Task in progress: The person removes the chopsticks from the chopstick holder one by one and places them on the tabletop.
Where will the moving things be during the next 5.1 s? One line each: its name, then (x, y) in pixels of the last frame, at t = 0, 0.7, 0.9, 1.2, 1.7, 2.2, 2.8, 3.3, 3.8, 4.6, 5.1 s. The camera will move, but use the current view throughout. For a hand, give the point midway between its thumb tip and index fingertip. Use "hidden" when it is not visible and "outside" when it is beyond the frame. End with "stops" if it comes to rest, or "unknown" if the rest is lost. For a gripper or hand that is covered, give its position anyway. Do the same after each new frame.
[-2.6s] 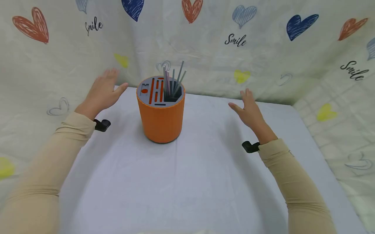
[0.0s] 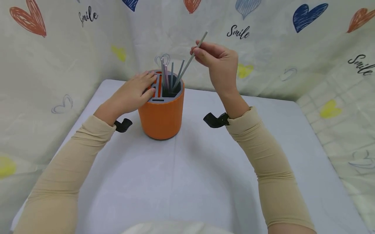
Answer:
pale green chopstick: (190, 60) (211, 90) (201, 110) (196, 122) (193, 132) stops
light blue chopstick: (179, 73) (179, 73) (179, 73) (179, 73) (179, 73) (179, 73) (179, 73) (182, 77) (191, 60) (216, 93) (208, 126)
right hand: (200, 46) (222, 61) (209, 86) (202, 99) (199, 110) (200, 111) (194, 78) (187, 70) (204, 43) (231, 65) (214, 102)

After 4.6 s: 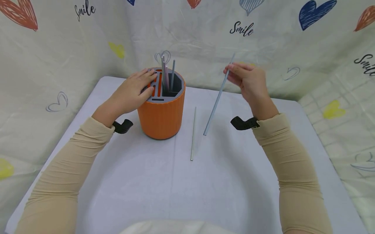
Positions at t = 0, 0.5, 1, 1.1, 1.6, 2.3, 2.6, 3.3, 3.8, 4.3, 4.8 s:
light blue chopstick: (220, 94) (209, 126) (204, 133) stops
light blue chopstick: (173, 75) (173, 75) (173, 75) (173, 75) (173, 75) (173, 75) (173, 75) (172, 75) (180, 62) (208, 39) (222, 85)
right hand: (235, 63) (216, 101) (209, 109) (209, 110) (210, 112) (208, 91) (199, 77) (178, 73) (186, 54) (232, 10) (233, 61)

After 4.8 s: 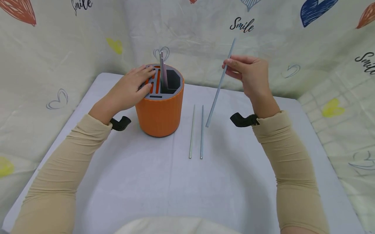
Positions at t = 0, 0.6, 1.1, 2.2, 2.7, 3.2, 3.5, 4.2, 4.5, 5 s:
light blue chopstick: (221, 83) (214, 122) (211, 129) (209, 132) stops
pink chopstick: (166, 77) (166, 77) (166, 77) (166, 77) (165, 76) (176, 62) (192, 66) (229, 74) (229, 104) (220, 128)
right hand: (232, 58) (220, 101) (218, 110) (180, 73) (169, 75) (180, 56) unknown

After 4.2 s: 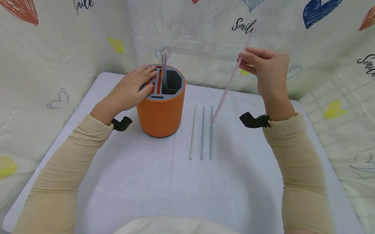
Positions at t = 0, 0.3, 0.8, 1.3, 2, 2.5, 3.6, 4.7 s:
pink chopstick: (233, 75) (232, 105) (222, 129) (219, 132) (220, 135) stops
pink chopstick: (166, 70) (166, 70) (166, 70) (166, 70) (166, 70) (166, 70) (165, 70) (212, 40)
right hand: (250, 49) (241, 82) (230, 107) (226, 113) (215, 81) (187, 67) (169, 66) (236, 5)

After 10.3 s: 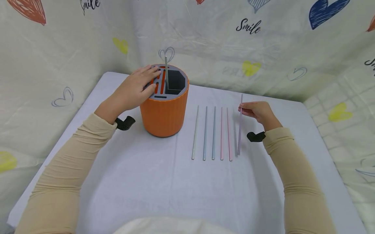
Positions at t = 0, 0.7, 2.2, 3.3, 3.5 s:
purple chopstick: (240, 124) (236, 132) stops
pale green chopstick: (167, 73) (167, 73) (166, 72) (197, 42) (215, 45)
right hand: (246, 105) (241, 111) (170, 69) (218, 10) (241, 5)

